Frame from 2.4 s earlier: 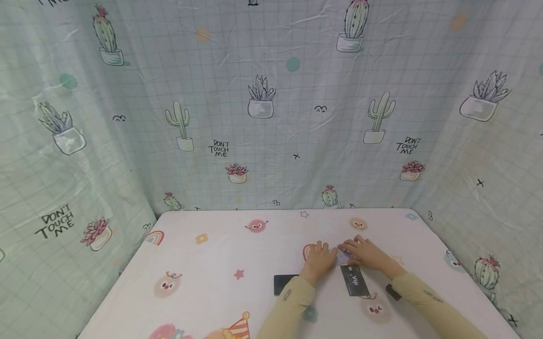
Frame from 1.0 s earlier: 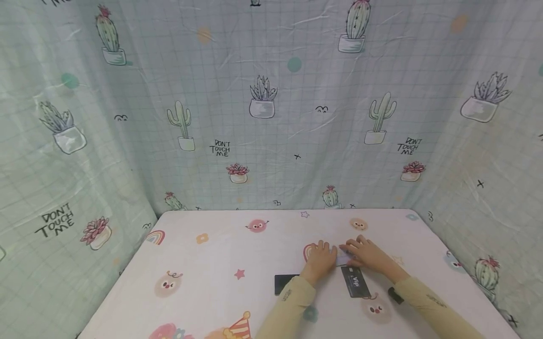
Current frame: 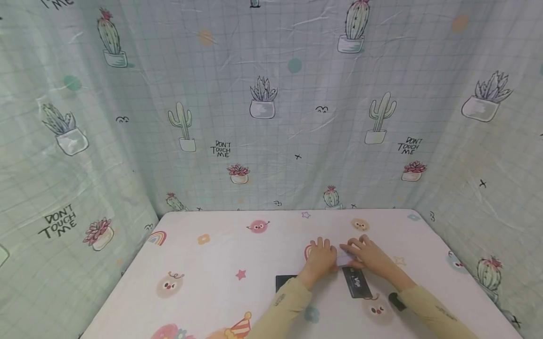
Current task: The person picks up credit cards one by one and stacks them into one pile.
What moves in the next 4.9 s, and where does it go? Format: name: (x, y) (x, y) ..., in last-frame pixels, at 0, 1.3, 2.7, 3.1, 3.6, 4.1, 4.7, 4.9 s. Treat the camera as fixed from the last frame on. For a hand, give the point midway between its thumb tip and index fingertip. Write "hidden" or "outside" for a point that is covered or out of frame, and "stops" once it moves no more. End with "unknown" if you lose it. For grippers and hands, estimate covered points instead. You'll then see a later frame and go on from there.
light blue credit card: (343, 257) (336, 262) (326, 271) (320, 274) (313, 277) (307, 279) (300, 282) (297, 281)
left hand: (332, 258) (325, 264) (312, 275) (305, 278) (298, 281) (293, 283) (285, 286) (283, 286)
right hand: (343, 256) (336, 262) (330, 274) (326, 276) (322, 280) (316, 282) (308, 284) (305, 284)

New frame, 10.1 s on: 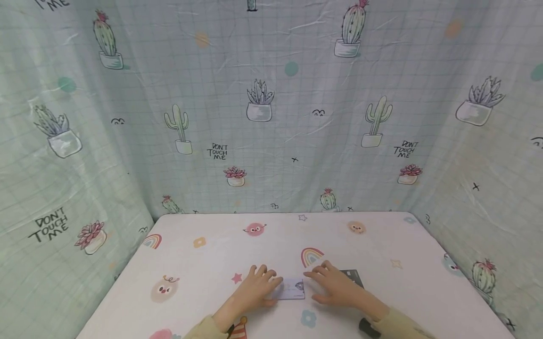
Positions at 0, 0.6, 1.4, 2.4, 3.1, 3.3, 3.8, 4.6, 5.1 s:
left hand: (278, 292) (288, 292) (309, 291) (338, 283) (350, 281) (351, 282) (352, 285) (347, 285) (338, 288)
right hand: (306, 286) (319, 285) (338, 286) (356, 291) (358, 294) (359, 297) (359, 297) (353, 296) (351, 293)

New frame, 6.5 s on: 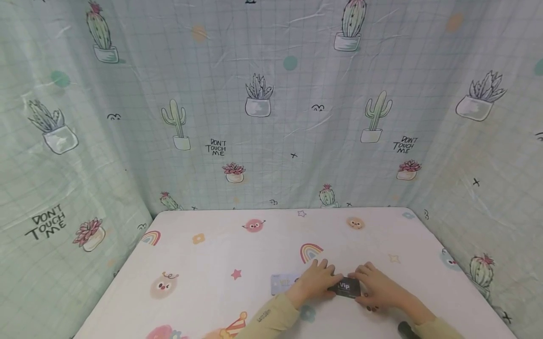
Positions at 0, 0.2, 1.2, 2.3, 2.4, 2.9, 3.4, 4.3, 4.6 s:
black VIP card: (345, 286) (346, 286) (346, 286) (345, 286) (345, 286) (345, 286) (345, 285) (337, 286) (334, 287)
left hand: (337, 289) (337, 289) (336, 288) (335, 288) (335, 288) (334, 287) (334, 286) (327, 288) (322, 290)
right hand: (350, 290) (349, 290) (350, 290) (350, 290) (350, 290) (350, 289) (348, 289) (341, 289) (338, 290)

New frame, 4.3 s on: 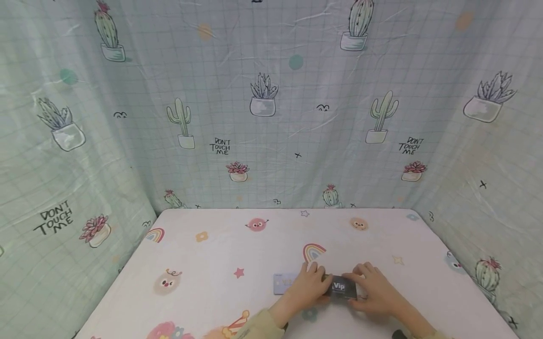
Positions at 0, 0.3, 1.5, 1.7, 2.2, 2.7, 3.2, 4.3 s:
black VIP card: (340, 287) (337, 288) (313, 289) (309, 288) (298, 284) (292, 284) stops
left hand: (330, 289) (325, 291) (303, 293) (298, 292) (287, 287) (280, 286) (279, 286) (276, 286)
right hand: (344, 290) (341, 291) (322, 291) (319, 290) (308, 287) (300, 286) stops

